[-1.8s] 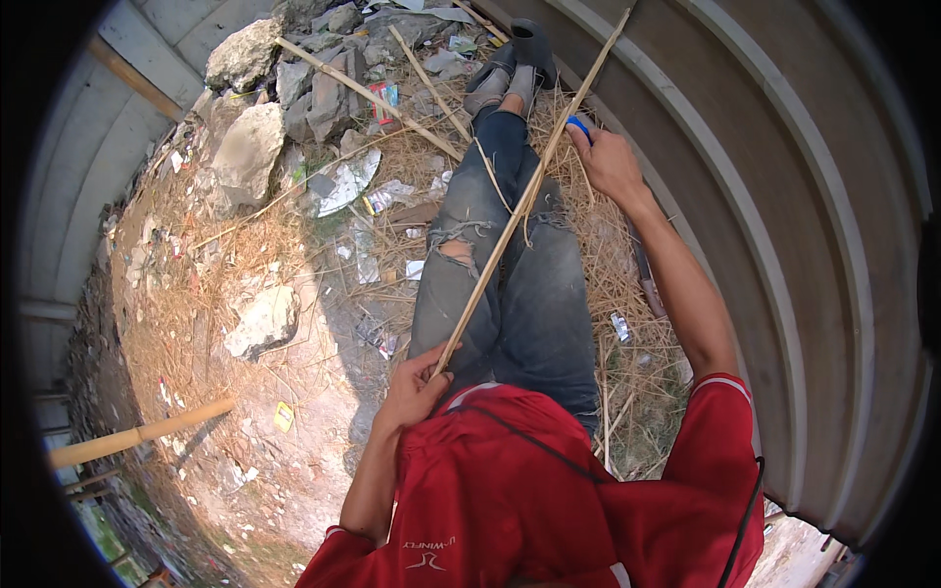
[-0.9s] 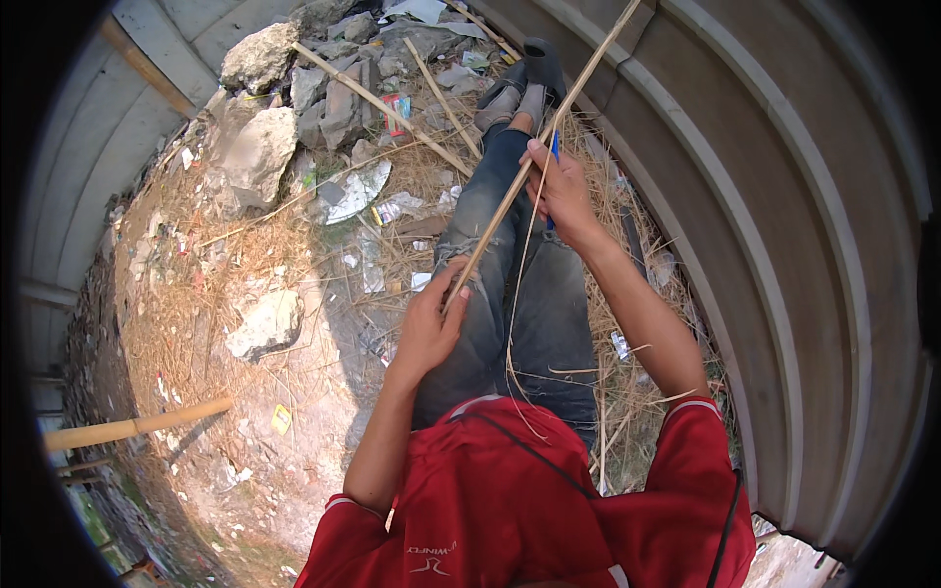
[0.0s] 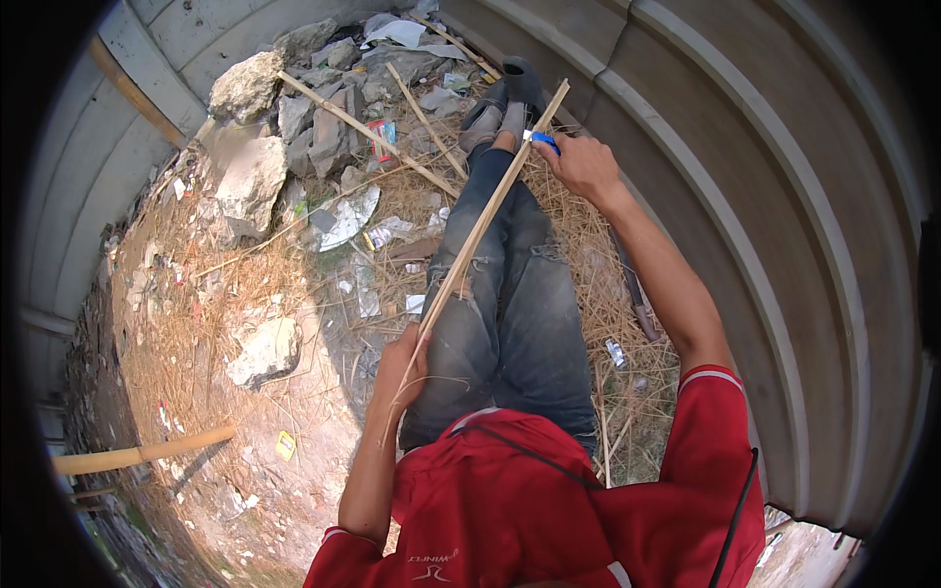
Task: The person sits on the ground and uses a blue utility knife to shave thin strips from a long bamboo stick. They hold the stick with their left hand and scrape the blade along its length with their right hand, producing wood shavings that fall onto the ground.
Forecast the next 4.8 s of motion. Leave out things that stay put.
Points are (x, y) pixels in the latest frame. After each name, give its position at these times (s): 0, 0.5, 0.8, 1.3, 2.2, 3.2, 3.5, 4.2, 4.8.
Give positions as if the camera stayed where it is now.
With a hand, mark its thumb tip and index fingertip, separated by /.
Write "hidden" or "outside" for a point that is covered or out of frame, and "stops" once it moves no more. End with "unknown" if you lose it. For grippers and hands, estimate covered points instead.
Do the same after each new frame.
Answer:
long flat bamboo strip: (479, 229) (454, 200) (419, 253) (474, 227) (463, 266) (443, 333) (450, 315) (441, 329) (453, 335)
blue utility knife: (545, 143) (520, 77) (594, 75) (554, 99) (500, 236) (611, 124) (504, 261) (545, 209) (579, 168)
left hand: (427, 329)/(423, 334) (410, 350)/(415, 365) (389, 383)/(399, 398) (420, 357)/(427, 373) (460, 285)/(460, 279) (435, 352)/(436, 375) (445, 330)/(448, 356) (436, 350)/(437, 374) (445, 351)/(440, 360)
right hand: (534, 146)/(557, 152) (536, 69)/(551, 82) (585, 72)/(602, 98) (529, 98)/(541, 120) (487, 241)/(517, 245) (596, 126)/(609, 164) (495, 263)/(528, 271) (530, 209)/(560, 232) (565, 172)/(579, 201)

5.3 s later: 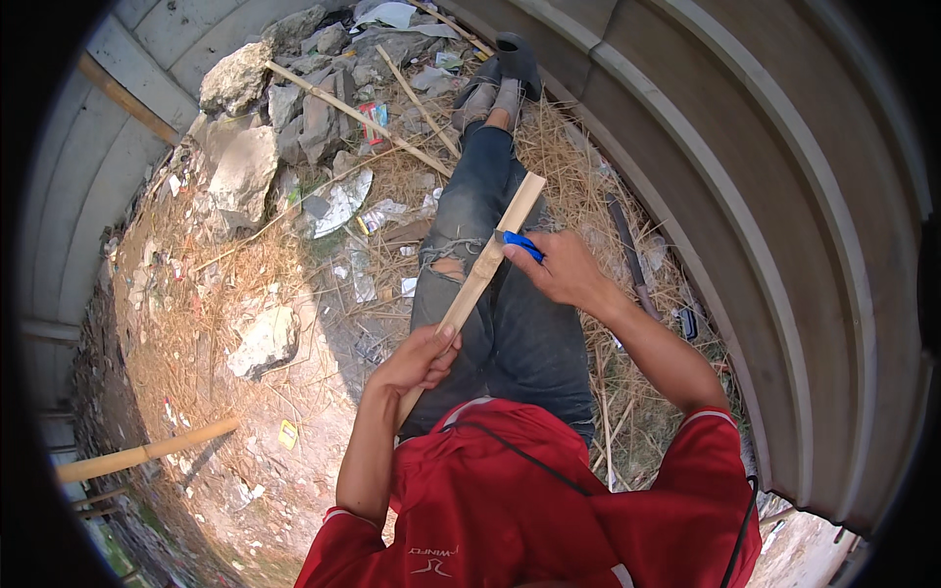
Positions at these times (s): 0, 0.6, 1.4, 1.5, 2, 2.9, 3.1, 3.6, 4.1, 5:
long flat bamboo strip: (456, 316) (459, 337) (457, 293) (455, 294) (457, 298) (456, 304) (459, 295) (456, 295) (462, 316) (451, 299)
blue utility knife: (523, 245) (585, 196) (500, 274) (493, 273) (559, 212) (499, 274) (522, 223) (549, 206) (530, 233) (477, 293)
left hand: (449, 322)/(454, 350) (450, 352)/(447, 381) (462, 297)/(451, 279) (460, 298)/(449, 282) (459, 308)/(450, 296) (459, 314)/(445, 303) (461, 309)/(447, 301) (451, 309)/(450, 297) (450, 324)/(461, 318) (441, 309)/(456, 314)
right hand: (508, 251)/(532, 261) (563, 194)/(559, 215) (489, 275)/(507, 291) (481, 277)/(504, 290) (548, 210)/(570, 241) (494, 260)/(521, 272) (509, 228)/(534, 243) (535, 203)/(560, 227) (516, 226)/(538, 252) (464, 296)/(494, 300)

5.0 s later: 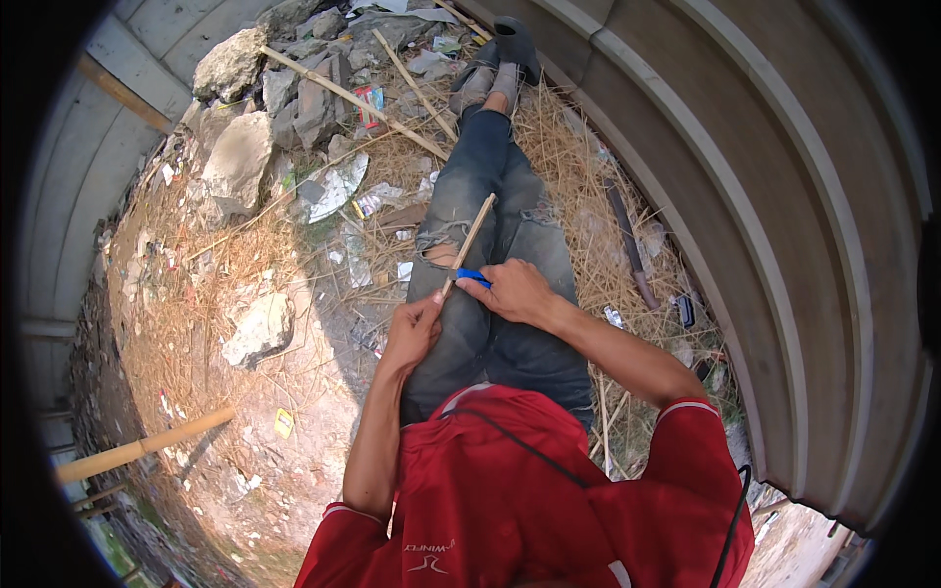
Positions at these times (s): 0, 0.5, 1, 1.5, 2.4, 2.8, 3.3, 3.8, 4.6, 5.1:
blue utility knife: (475, 278) (583, 170) (487, 270) (562, 187) (534, 220) (544, 195) (564, 179) (521, 227) (480, 278) (553, 205)
left hand: (439, 294)/(454, 299) (442, 300)/(453, 321) (441, 301)/(452, 316) (438, 304)/(446, 327) (443, 307)/(447, 304) (445, 308)/(447, 304) stops
right hand: (462, 281)/(492, 285) (576, 167)/(584, 199) (474, 273)/(498, 277) (545, 187)/(561, 201) (506, 230)/(521, 212) (520, 196)/(524, 189) (537, 176)/(542, 167) (499, 231)/(497, 211) (471, 278)/(493, 280) (539, 202)/(553, 217)

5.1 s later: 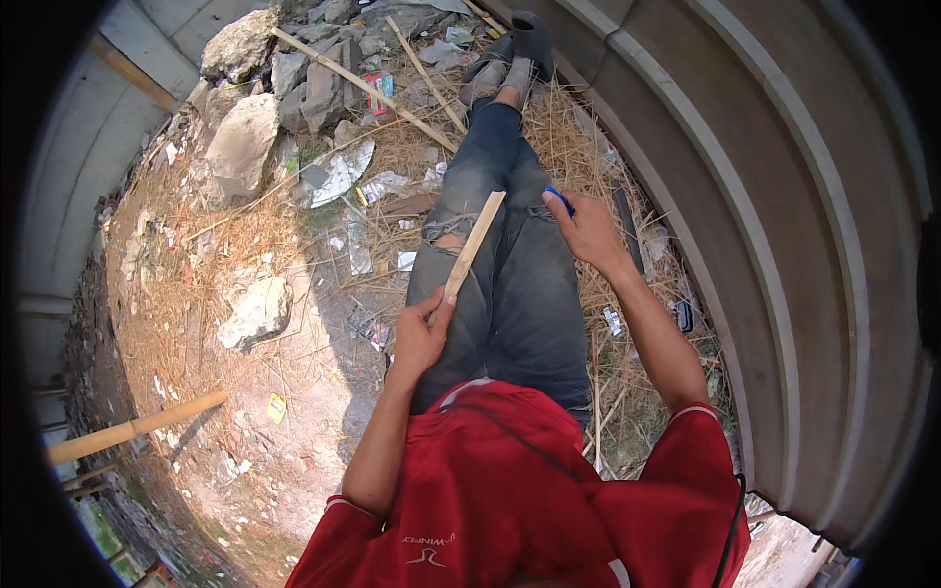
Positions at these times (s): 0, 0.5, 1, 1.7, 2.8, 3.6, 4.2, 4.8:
long flat bamboo strip: (451, 288) (455, 307) (452, 297) (452, 301) (459, 297) (454, 292) stops
blue utility knife: (560, 201) (582, 179) (489, 278) (560, 201) (499, 270) (566, 208) (643, 173) (579, 184)
left hand: (452, 301)/(444, 291) (453, 317)/(441, 303) (454, 309)/(441, 296) (460, 310)/(446, 288) (451, 301)/(464, 306) (450, 302)/(451, 295) (442, 305)/(445, 294) (441, 292)/(462, 296)
right hand: (546, 197)/(559, 213) (562, 180)/(574, 198) (480, 280)/(502, 284) (535, 197)/(532, 210) (491, 266)/(518, 266) (538, 202)/(548, 215) (618, 154)/(615, 167) (540, 180)/(538, 180)

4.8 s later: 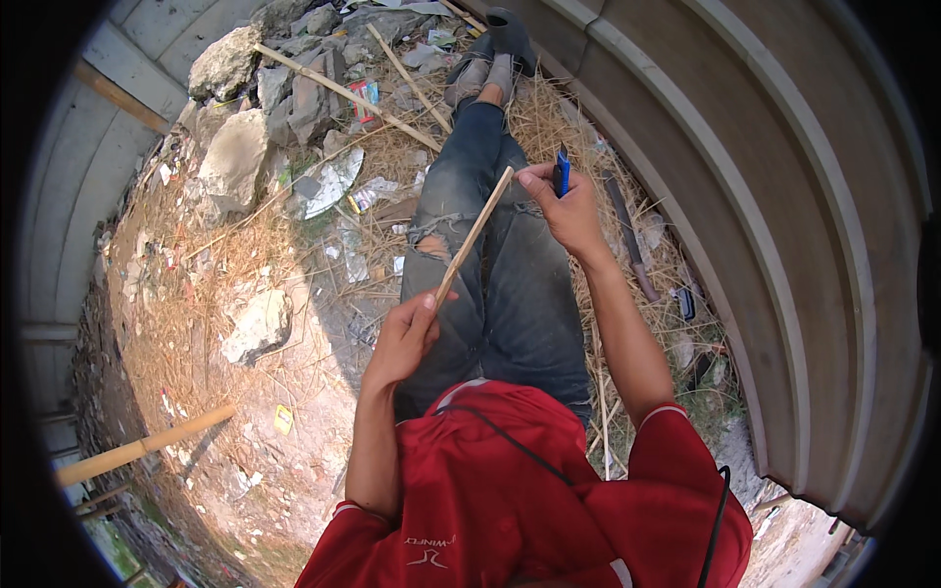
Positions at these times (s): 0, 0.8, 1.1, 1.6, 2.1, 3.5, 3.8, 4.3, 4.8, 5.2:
long flat bamboo strip: (441, 293) (442, 296) (443, 292) (436, 300) (437, 299) (435, 310) (421, 335) (433, 296) (432, 304) (422, 327)
blue utility knife: (562, 176) (585, 168) (561, 182) (513, 235) (487, 259) (488, 271) (603, 164) (486, 254) (502, 245) (605, 165)
left hand: (430, 296)/(453, 297) (430, 301)/(452, 302) (433, 300)/(453, 300) (446, 301)/(437, 283) (447, 304)/(431, 289) (447, 311)/(430, 297) (434, 328)/(417, 313) (444, 303)/(425, 289) (444, 306)/(427, 292) (434, 320)/(422, 318)
right hand: (522, 176)/(520, 176) (547, 168)/(545, 168) (518, 187)/(522, 186) (499, 240)/(515, 247) (478, 261)/(505, 266) (481, 267)/(507, 278) (573, 168)/(584, 197) (489, 238)/(515, 253) (492, 244)/(519, 260) (585, 159)/(593, 194)

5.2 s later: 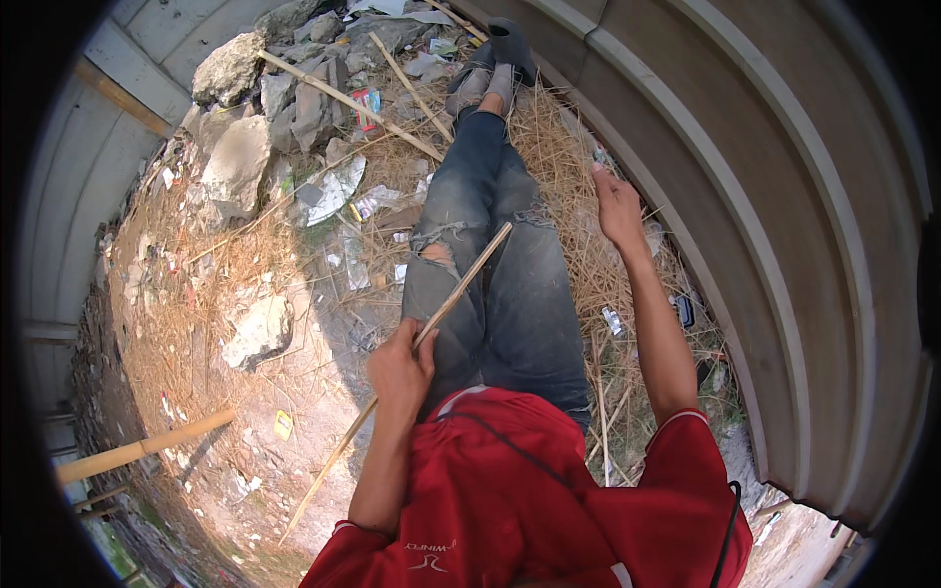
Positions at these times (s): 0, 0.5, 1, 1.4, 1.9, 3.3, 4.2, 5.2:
long flat bamboo strip: (422, 334) (438, 306) (423, 317) (414, 293) (422, 314) (419, 310) (414, 337) (418, 314)
blue utility knife: (601, 171) (487, 276) (505, 217) (473, 228) (470, 280) (514, 172) (509, 206) (496, 225)
left hand: (434, 326)/(422, 325) (442, 312)/(435, 301) (419, 322)/(418, 304) (414, 304)/(414, 282) (425, 308)/(423, 286) (425, 315)/(421, 301) (423, 333)/(423, 326) (429, 313)/(425, 298)
right hand: (581, 165)/(590, 200) (476, 277)/(501, 284) (483, 230)/(507, 242) (475, 226)/(501, 238) (459, 281)/(488, 286) (509, 175)/(532, 196) (504, 207)/(521, 227) (467, 230)/(481, 228)

